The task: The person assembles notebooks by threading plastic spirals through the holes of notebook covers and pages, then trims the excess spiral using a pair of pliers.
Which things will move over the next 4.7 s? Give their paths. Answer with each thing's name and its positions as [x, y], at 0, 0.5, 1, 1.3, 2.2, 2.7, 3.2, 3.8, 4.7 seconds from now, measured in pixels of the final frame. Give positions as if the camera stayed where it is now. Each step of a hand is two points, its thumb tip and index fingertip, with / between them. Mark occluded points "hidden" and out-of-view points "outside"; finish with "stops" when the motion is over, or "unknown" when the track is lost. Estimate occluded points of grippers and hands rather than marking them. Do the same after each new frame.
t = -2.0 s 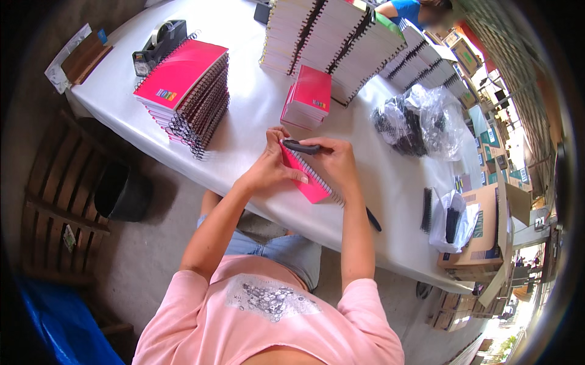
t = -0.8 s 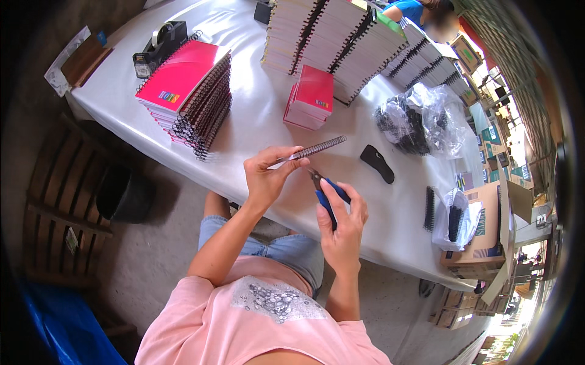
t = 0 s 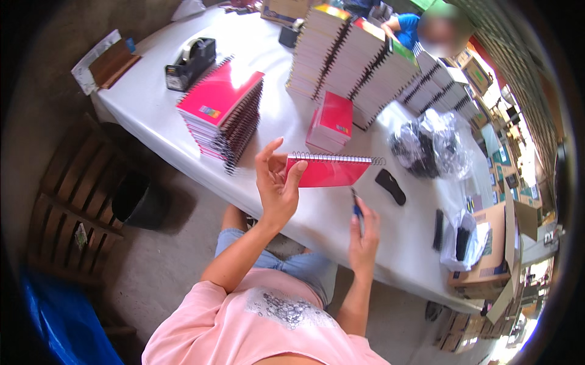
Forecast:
blue-handled pliers: [357, 208] [372, 228] stops
pink notebook: [327, 172] [296, 161] [317, 95] [224, 87] [225, 90] [220, 89] stops
pink notebook: [336, 114] [336, 114] [336, 114] [336, 114] [336, 114] [346, 119] [345, 152] [311, 193] [310, 186]
black spiral coil: hidden hidden hidden hidden hidden hidden hidden [434, 221] [355, 202]
bunch of black spiral coils: [438, 229] [438, 229] [438, 229] [438, 229] [438, 229] [438, 229] [438, 229] [429, 224] [418, 218]
left hand: [307, 166]/[285, 141] [202, 214]/[169, 187] [219, 267]/[207, 265] [217, 264]/[205, 259] [185, 87]/[192, 81] [256, 207]/[218, 162] [322, 141]/[325, 135] [324, 202]/[313, 183] [332, 201]/[324, 184]
right hand: [353, 219]/[360, 203] [344, 146]/[354, 119] [356, 54]/[348, 26] [217, 81]/[185, 55] [266, 57]/[255, 63] [347, 125]/[356, 122] [389, 177]/[396, 164] [436, 217]/[439, 212] [348, 203]/[348, 192]

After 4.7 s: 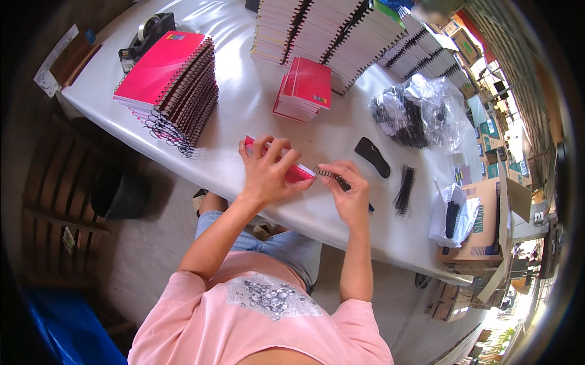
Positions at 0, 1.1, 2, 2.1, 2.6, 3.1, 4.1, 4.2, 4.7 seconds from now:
black rubber pad: [372, 157] [372, 153] [328, 171] [306, 183] [304, 148] [289, 136] [353, 150] stops
blue-handled pliers: [369, 206] [369, 206] [369, 206] [369, 206] [369, 206] [369, 206] [310, 190] [306, 187] [281, 197]
pink notebook: [280, 162] [279, 165] [289, 170] [278, 162] [290, 160] [290, 162] [282, 151] [282, 149] [281, 136]
black spiral coil: [333, 178] [326, 200] [327, 197] [321, 209] [299, 160] [299, 162] [290, 147] [291, 145] [286, 136]
left hand: [306, 177]/[296, 158] [307, 183]/[286, 158] [304, 187]/[282, 159] [304, 184]/[281, 156] [301, 172]/[269, 127] [303, 171]/[268, 125] [279, 153]/[245, 121] [280, 154]/[247, 125] [275, 157]/[255, 142]
right hand: [324, 179]/[323, 167] [375, 165]/[377, 153] [329, 177]/[323, 164] [321, 178]/[318, 166] [318, 160]/[313, 148] [302, 149]/[294, 137] [311, 204]/[318, 176] [301, 202]/[305, 173] [305, 207]/[290, 183]

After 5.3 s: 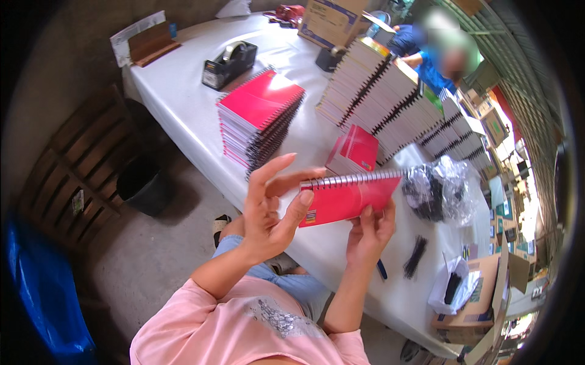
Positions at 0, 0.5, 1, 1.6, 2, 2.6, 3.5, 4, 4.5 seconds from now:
pink notebook: [347, 198] [263, 97] stops
pink notebook: [362, 147] [362, 147] [362, 147] [323, 183] [308, 202] [302, 196] [311, 212] [317, 213] [309, 212]
black spiral coil: [353, 178] [245, 81] [251, 78] hidden hidden hidden hidden hidden hidden
black spiral coil: hidden hidden hidden hidden hidden [446, 241] [362, 234] [353, 235] [352, 247]
bunch of black spiral coils: [415, 256] [415, 256] [415, 256] [415, 256] [426, 247] [423, 265] stops
left hand: [297, 191]/[278, 149] [227, 105]/[227, 87] [200, 114]/[187, 95] [321, 176]/[323, 170] [323, 211]/[324, 198] [327, 209]/[316, 192] [337, 228]/[329, 213] [339, 233]/[333, 211] [333, 231]/[327, 212]
right hand: [365, 205]/[379, 185] [291, 89]/[298, 79] [367, 140]/[382, 138] [352, 215]/[371, 197] [420, 256]/[428, 249] [437, 254]/[442, 245] [355, 233]/[357, 223] [351, 232]/[351, 222] [376, 223]/[380, 211]

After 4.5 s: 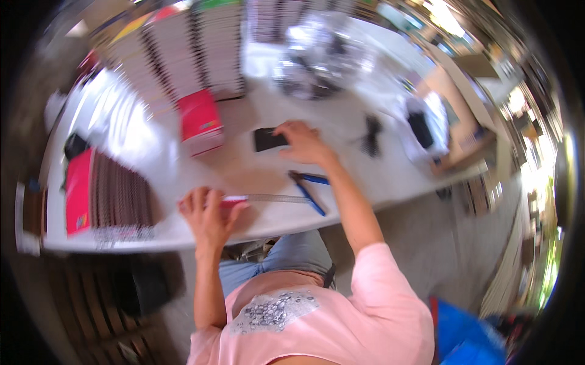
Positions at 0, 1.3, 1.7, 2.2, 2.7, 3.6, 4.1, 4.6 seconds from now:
black rubber pad: [273, 138] [230, 198] [223, 207] [213, 186] [206, 175] [278, 144] stops
blue-handled pliers: [308, 186] [308, 186] [308, 186] [308, 186] [308, 186] [224, 211] [226, 221] [302, 204]
pink notebook: [219, 203] [212, 202] [204, 201] [233, 191] [235, 188] [199, 187] [193, 181] [204, 184]
black spiral coil: [274, 198] [263, 205] [268, 210] [264, 192] [246, 183] [210, 174] [204, 169] [202, 162]
left hand: [244, 204]/[222, 196] [215, 198]/[195, 196] [226, 195]/[193, 181] [240, 195]/[194, 173] [234, 190]/[198, 175] [202, 199]/[146, 200] [196, 201]/[145, 204] [153, 221]/[134, 211]
right hand: [283, 150]/[276, 136] [252, 194]/[225, 191] [245, 186]/[219, 185] [246, 177]/[218, 176] [238, 170]/[213, 169] [230, 227]/[219, 198] [234, 236]/[224, 208] [236, 180]/[241, 139]

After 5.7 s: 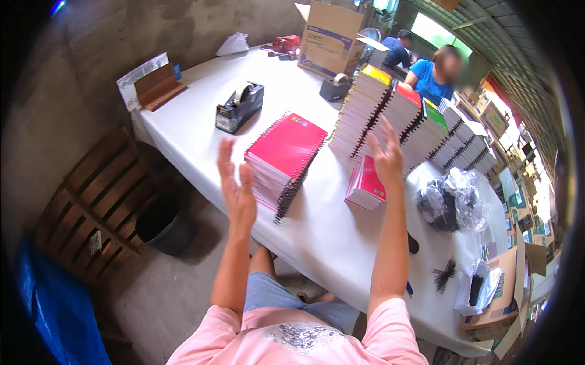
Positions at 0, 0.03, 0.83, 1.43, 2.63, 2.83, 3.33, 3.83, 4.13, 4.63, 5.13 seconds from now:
black rubber pad: [411, 243] [411, 243] [411, 243] [411, 243] [411, 243] [411, 243] [382, 256] [355, 248] [361, 235] [374, 228] [365, 220]
pink notebook: [372, 178] [372, 178] [347, 232] [334, 238] [340, 238] [340, 239] [341, 241] [333, 242] [339, 245] [347, 243] [351, 242]
black spiral coil: hidden hidden hidden [464, 252] [380, 259] [375, 277] [380, 269] [374, 273] [366, 259] [360, 246] [360, 241]
left hand: [243, 163]/[223, 140] [239, 166]/[217, 142] [345, 228]/[351, 223] [361, 256]/[351, 237] [364, 258]/[353, 240] [360, 259]/[349, 239] [359, 261]/[347, 238] [351, 261]/[342, 237] [350, 257]/[337, 230] [355, 254]/[337, 211] [354, 239]/[335, 212]
right hand: [371, 137]/[384, 122] [381, 145]/[396, 134] [436, 247]/[448, 244] [462, 262]/[472, 242] [378, 254]/[375, 245] [379, 254]/[377, 244] [378, 253]/[376, 238] [369, 254]/[360, 241] [370, 246]/[360, 232] [366, 234]/[360, 220] [373, 230]/[369, 215]

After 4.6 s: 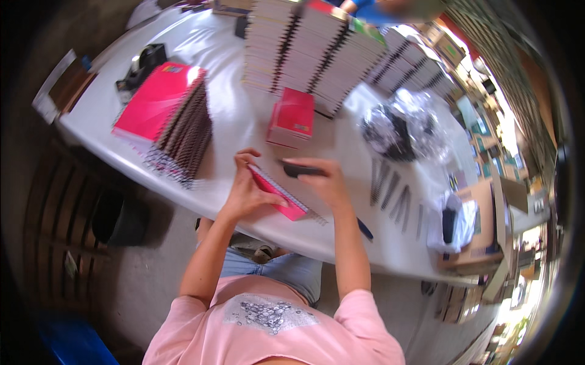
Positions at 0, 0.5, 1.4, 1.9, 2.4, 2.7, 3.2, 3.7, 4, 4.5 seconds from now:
black rubber pad: [302, 170] [291, 162] [315, 163] stops
blue-handled pliers: [362, 227] [362, 227] [280, 212] [278, 212] [294, 216] [329, 229] stops
pink notebook: [277, 193] [280, 191] [264, 172] [272, 168] [270, 169] [281, 173] [139, 104] [155, 100] stops
black spiral coil: [288, 195] [287, 188] [276, 168] [279, 165] [277, 162] [282, 156] [117, 75] [135, 90] stops
left hand: [287, 204]/[253, 159] [281, 187]/[252, 160] [268, 185]/[221, 154] [267, 184]/[217, 155] [259, 177]/[209, 152] [246, 174]/[234, 160] [100, 123]/[86, 111] [102, 125]/[126, 97] [95, 142]/[108, 107] [260, 180]/[242, 153]
right hand: [295, 178]/[284, 164] [304, 172]/[294, 155] [281, 221]/[284, 197] [277, 223]/[281, 197] [295, 225]/[294, 203] [314, 208]/[327, 182] [209, 45]/[212, 25] [204, 51]/[185, 64] [209, 56]/[209, 54] [305, 119]/[321, 112]

